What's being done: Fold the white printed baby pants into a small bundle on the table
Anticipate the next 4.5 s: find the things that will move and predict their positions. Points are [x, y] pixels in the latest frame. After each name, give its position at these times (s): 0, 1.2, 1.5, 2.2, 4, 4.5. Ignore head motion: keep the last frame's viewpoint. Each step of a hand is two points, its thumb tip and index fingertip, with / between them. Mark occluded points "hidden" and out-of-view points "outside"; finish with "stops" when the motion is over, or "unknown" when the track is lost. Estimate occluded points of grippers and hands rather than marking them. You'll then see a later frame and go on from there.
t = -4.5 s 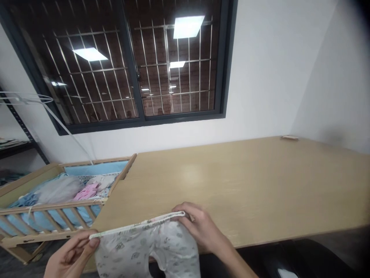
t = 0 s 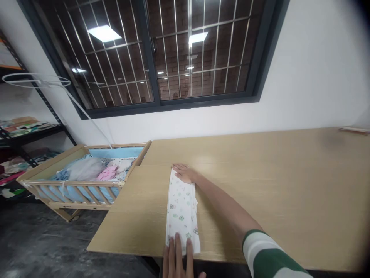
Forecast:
white printed baby pants: [182, 210] [195, 222] [192, 205] [189, 193] [188, 183] [187, 181]
right hand: [175, 173]/[172, 167] [221, 269]/[207, 261] [200, 193]/[195, 190] [183, 195]/[177, 184] [195, 184]/[194, 182] [195, 176]/[198, 169]

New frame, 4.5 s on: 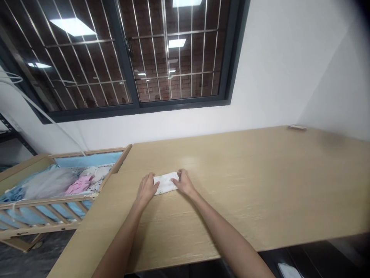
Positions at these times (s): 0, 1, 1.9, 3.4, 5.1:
left hand: [157, 181]/[155, 175] [168, 190]/[161, 177] [165, 180]/[163, 178] [176, 203]/[177, 197] unknown
right hand: [173, 178]/[177, 170] [170, 188]/[169, 173] [173, 171]/[180, 163] [169, 180]/[166, 172] unknown

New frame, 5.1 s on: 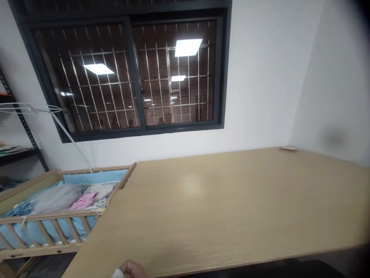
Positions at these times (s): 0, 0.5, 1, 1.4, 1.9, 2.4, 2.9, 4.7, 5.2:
white printed baby pants: hidden hidden [155, 234] [175, 219] [178, 218] [179, 218] [177, 225] [163, 219] [169, 217]

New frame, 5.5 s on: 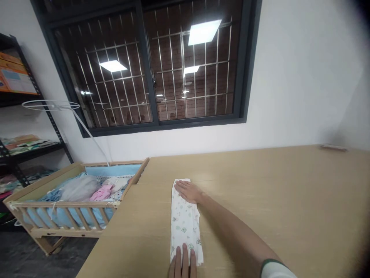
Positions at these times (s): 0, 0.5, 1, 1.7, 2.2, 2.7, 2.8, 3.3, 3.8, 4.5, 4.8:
white printed baby pants: [186, 221] [185, 223] [191, 242] [188, 216] [188, 213] [189, 217] [189, 218] [187, 214] [187, 216] [187, 203] [186, 201]
right hand: [181, 195]/[174, 187] outside/[191, 266] outside [193, 196]/[191, 193] [175, 241]/[166, 226] [182, 204]/[177, 194] [183, 202]/[178, 193] [195, 236]/[193, 221] [202, 229]/[196, 228] [196, 194]/[194, 188] [185, 206]/[180, 194]

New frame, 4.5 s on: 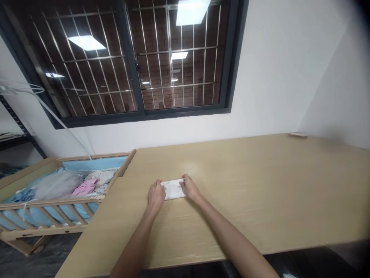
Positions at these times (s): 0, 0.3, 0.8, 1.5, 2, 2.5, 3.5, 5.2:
left hand: [162, 185]/[161, 180] [175, 189]/[170, 178] [171, 191]/[162, 183] [165, 193]/[169, 186] [170, 195]/[169, 184] [176, 198]/[175, 193] [188, 213]/[192, 203] unknown
right hand: [182, 180]/[181, 175] [171, 192]/[167, 182] [178, 187]/[178, 177] [186, 190]/[178, 181] [184, 176]/[189, 171] [182, 178]/[182, 174] [176, 182]/[173, 176] unknown

